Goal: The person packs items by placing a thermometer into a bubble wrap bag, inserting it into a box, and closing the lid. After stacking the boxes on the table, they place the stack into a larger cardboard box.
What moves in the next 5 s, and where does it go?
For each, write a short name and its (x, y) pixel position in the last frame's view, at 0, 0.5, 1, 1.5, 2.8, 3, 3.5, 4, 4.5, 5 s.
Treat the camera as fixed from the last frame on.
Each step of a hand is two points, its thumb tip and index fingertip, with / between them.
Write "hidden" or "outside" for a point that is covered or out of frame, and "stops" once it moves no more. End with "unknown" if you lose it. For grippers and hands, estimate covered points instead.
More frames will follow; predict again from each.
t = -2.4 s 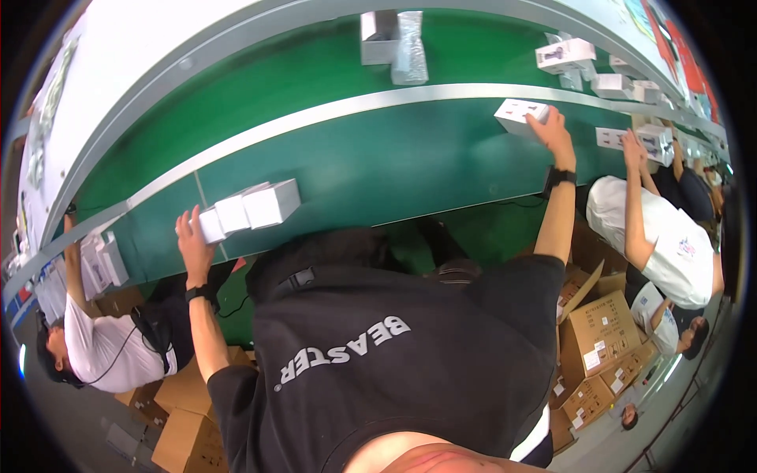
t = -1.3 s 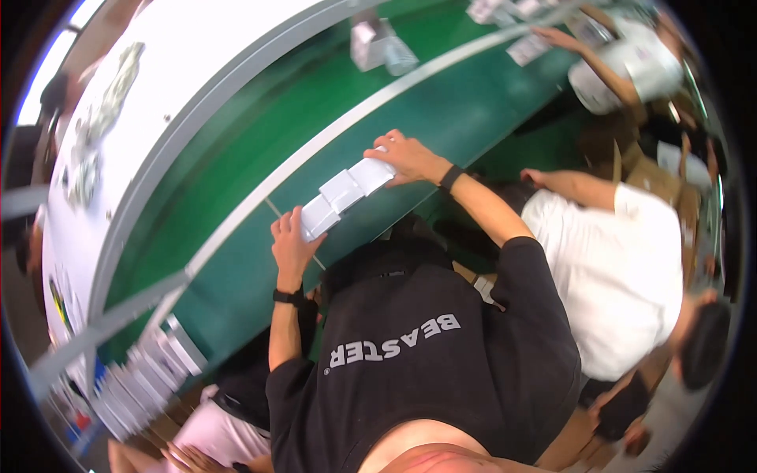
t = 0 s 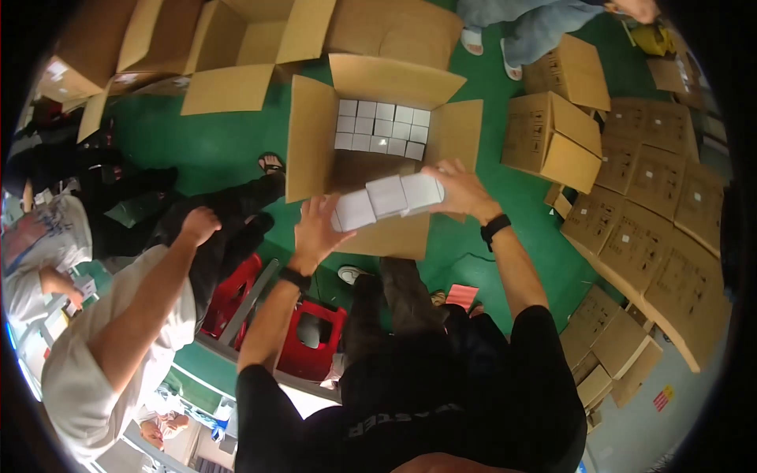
row of white product boxes: (387, 199) (394, 157) (386, 161) (388, 169) (384, 165) (384, 165) (384, 165) hidden hidden hidden
left hand: (352, 233)/(337, 194) (358, 169)/(348, 149) (356, 170)/(359, 153) (349, 294)/(343, 281) (395, 341)/(393, 338) (406, 329)/(404, 325) (334, 348)/(332, 340) (348, 375)/(340, 386) (338, 381)/(336, 388) (333, 376)/(330, 384)
right hand: (435, 207)/(426, 169) (419, 170)/(415, 148) (411, 175)/(411, 157) (377, 193)/(381, 193) (412, 188)/(416, 181) (413, 193)/(415, 189) (385, 232)/(382, 233) (307, 337)/(301, 335) (289, 358)/(287, 354) (275, 410)/(271, 411)

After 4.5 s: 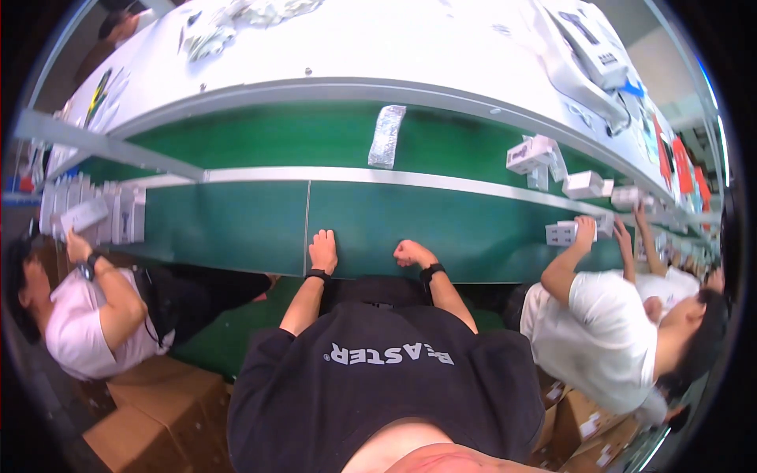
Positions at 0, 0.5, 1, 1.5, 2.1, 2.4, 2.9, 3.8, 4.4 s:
open white product box: (530, 154) (530, 154) (530, 154) (529, 153) (478, 182) (415, 235) (308, 204) (241, 172) (241, 172)
left hand: (333, 248)/(330, 238) (344, 266)/(340, 243) (357, 269)/(352, 244) (362, 277)/(357, 251) (382, 263)/(372, 237) (407, 251)/(387, 215) (336, 213)/(302, 208) (328, 233)/(299, 224) (350, 267)/(332, 240)
right hand: (395, 253)/(399, 257) (390, 148)/(392, 133) (427, 242)/(430, 239) (519, 157)/(546, 159) (473, 193)/(497, 189) (405, 243)/(426, 220) (428, 265)/(435, 255) (428, 280)/(438, 273) (572, 196)/(587, 185)

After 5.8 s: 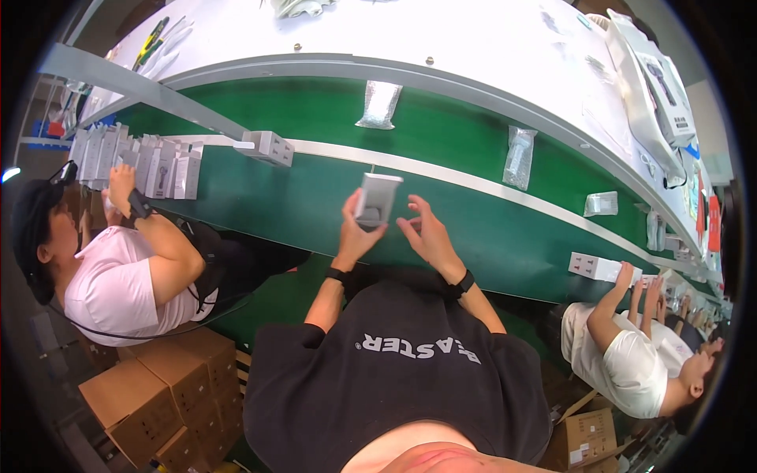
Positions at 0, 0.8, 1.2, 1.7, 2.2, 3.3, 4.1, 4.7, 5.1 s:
white product box with flap lid: (376, 201) (337, 236) (419, 247) (416, 240) (397, 205) (434, 227) (434, 227) (434, 227) (471, 238)
bubble-wrapped thermometer: (380, 104) (369, 91) (438, 206) (511, 247) (514, 246) (538, 260) (577, 285) (581, 293) (561, 295)
left hand: (388, 228)/(357, 194) (356, 264)/(313, 232) (403, 220)/(410, 216) (406, 213)/(428, 219) (403, 232)/(379, 202) (482, 295)/(483, 259) (479, 267)/(510, 260) (516, 292)/(520, 275) (461, 242)/(452, 219)
right hand: (399, 224)/(413, 202) (370, 120)/(378, 109) (451, 224)/(465, 209) (508, 261)/(515, 250) (472, 250)/(494, 222) (490, 280)/(511, 259) (514, 296)/(542, 286) (559, 284)/(550, 269) (544, 260)/(533, 248)

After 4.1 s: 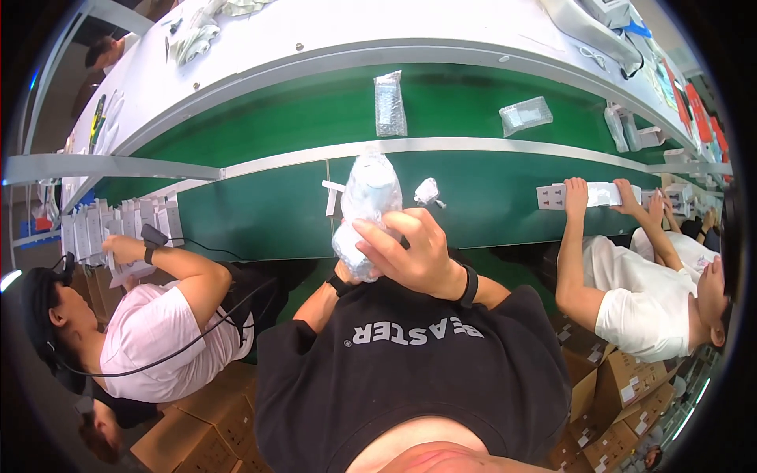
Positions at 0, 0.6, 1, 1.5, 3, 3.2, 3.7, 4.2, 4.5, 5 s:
white product box with flap lid: (335, 200) (335, 200) (375, 201) (403, 195) (472, 201) (471, 198) (473, 205) (500, 204) (505, 203) (509, 203)
bubble-wrapped thermometer: (368, 213) (452, 214) (431, 217) (452, 188) (497, 189) (481, 197) (471, 206) hidden hidden hidden
small white bagged cable: (428, 192) (428, 192) (428, 192) (428, 192) (428, 192) (428, 192) (491, 190) (530, 209) (501, 205) hidden
left hand: (351, 226)/(394, 210) (427, 242)/(432, 223) (371, 208)/(352, 189) (402, 205)/(390, 185) (458, 210)/(452, 192) (454, 210)/(447, 192) (456, 209)/(446, 191) (479, 205)/(476, 191) (486, 205)/(483, 192) (496, 207)/(493, 195)
right hand: (366, 246)/(366, 227) (469, 220)/(463, 206) (446, 198)/(436, 190) (468, 171)/(459, 176) (502, 189)/(506, 184) (488, 205)/(496, 190) (491, 191)/(495, 179) (528, 206)/(530, 194) (501, 211)/(500, 200) (504, 209)/(505, 204)

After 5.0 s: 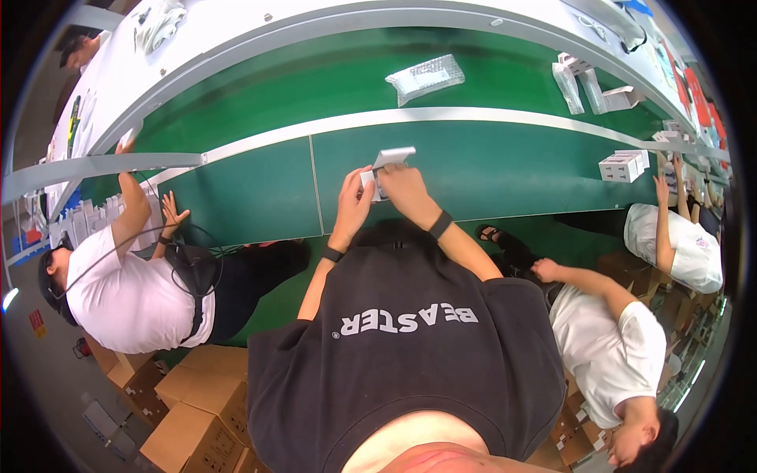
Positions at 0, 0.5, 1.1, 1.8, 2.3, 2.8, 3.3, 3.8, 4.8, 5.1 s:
white product box with flap lid: (383, 177) (394, 180) (396, 178) (410, 176) (455, 205) (474, 206) (495, 209) (511, 210) (527, 200) (533, 202)
left hand: (370, 182)/(372, 170) (378, 182)/(378, 167) (386, 180)/(379, 163) (408, 194)/(390, 157) (451, 186)/(424, 148) (473, 190)/(452, 149) (483, 176)/(488, 156) (495, 178)/(500, 165) (521, 184)/(521, 175) (529, 184)/(529, 175)
right hand: (383, 183)/(385, 179) (391, 187)/(391, 181) (404, 184)/(403, 160) (423, 190)/(414, 176) (471, 167)/(460, 153) (497, 174)/(484, 161) (510, 172)/(502, 163) (527, 184)/(524, 169) (537, 188)/(541, 173) (542, 188)/(548, 179)

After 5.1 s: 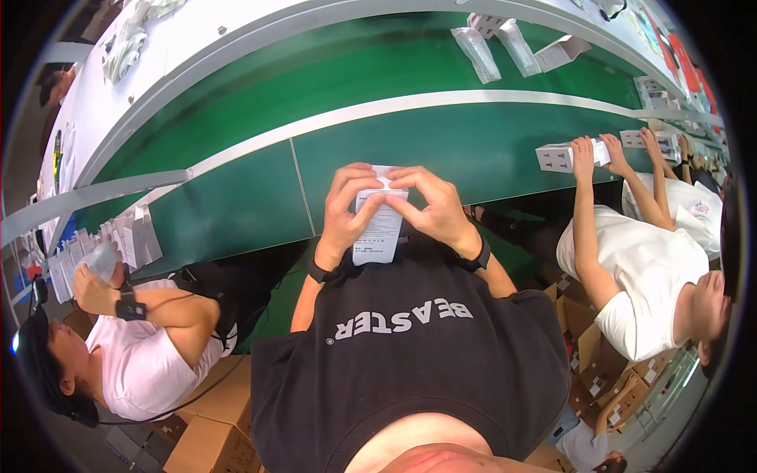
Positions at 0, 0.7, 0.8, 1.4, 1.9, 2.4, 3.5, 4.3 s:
white product box with flap lid: (378, 216) (370, 216) (367, 196) (350, 166) (337, 169) (319, 186) stops
bubble-wrapped thermometer: (475, 54) (475, 54) (475, 54) (475, 54) (432, 46) (382, 219) (224, 314) (371, 280)
left hand: (380, 195)/(375, 186) (366, 195)/(362, 186) (364, 188)/(351, 164) (351, 173)/(330, 148) (339, 171)/(313, 151) (419, 214)/(405, 165) (331, 247)/(362, 191) (389, 246)/(383, 208)
right hand: (388, 200)/(397, 188) (384, 224)/(379, 176) (381, 218)/(377, 168) (418, 105)/(420, 92) (454, 51)/(451, 52) (426, 166)/(435, 164) (341, 236)/(347, 220) (406, 237)/(423, 215)

